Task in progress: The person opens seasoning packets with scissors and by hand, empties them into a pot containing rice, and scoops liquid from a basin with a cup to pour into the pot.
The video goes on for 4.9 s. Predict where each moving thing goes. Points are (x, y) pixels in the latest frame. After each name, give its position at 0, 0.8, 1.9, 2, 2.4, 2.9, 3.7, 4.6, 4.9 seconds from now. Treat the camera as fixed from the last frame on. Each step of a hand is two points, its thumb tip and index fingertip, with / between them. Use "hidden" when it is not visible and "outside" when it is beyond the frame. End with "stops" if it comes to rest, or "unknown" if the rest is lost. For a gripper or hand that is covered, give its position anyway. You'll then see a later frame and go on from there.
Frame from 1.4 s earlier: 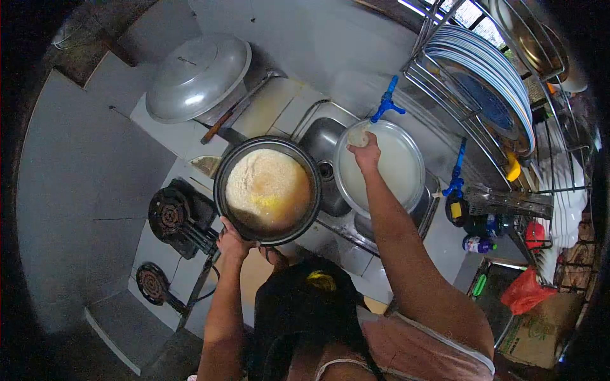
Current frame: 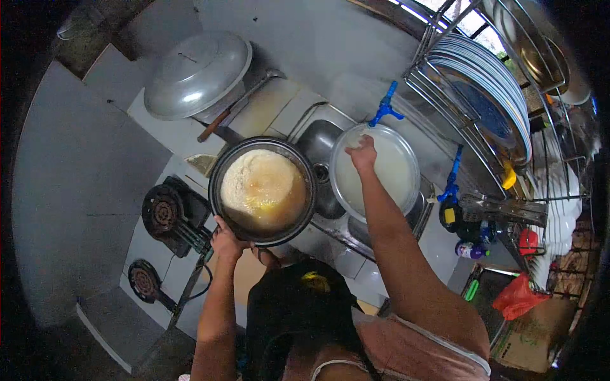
small clear plastic cup: (354, 141) (353, 140) (354, 140) (353, 140) (339, 146) (281, 170) (351, 140) stops
right hand: (345, 147)/(365, 134) (344, 145)/(363, 132) (344, 146)/(363, 134) (345, 146)/(363, 134) (333, 153)/(347, 137) (299, 165)/(288, 151) (341, 143)/(360, 134) (346, 144)/(364, 132) (346, 144)/(364, 132)

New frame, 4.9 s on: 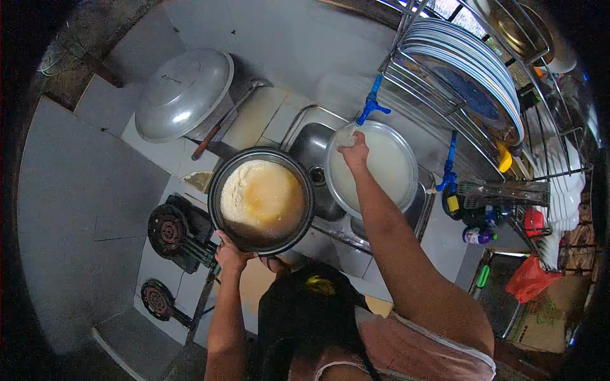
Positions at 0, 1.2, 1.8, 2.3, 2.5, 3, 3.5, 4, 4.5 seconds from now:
small clear plastic cup: (346, 139) (294, 168) (338, 140) (343, 140) (345, 141) (343, 138) (344, 139) (344, 140) (304, 162)
right hand: (337, 145)/(354, 130) (306, 168)/(299, 151) (328, 145)/(346, 133) (334, 146)/(352, 131) (335, 146)/(353, 132) (335, 145)/(354, 131) (335, 145)/(353, 130) (335, 147)/(353, 132) (308, 166)/(307, 146)

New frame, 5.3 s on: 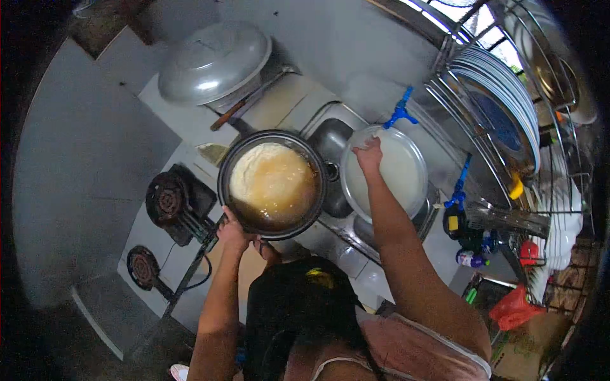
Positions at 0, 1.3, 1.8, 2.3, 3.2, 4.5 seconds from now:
small clear plastic cup: (360, 141) (366, 139) (367, 140) (365, 142) (324, 144) (366, 141)
right hand: (351, 146)/(370, 135) (356, 144)/(377, 133) (356, 145)/(376, 134) (354, 147)/(372, 135) (325, 150)/(329, 132) (356, 146)/(376, 136)

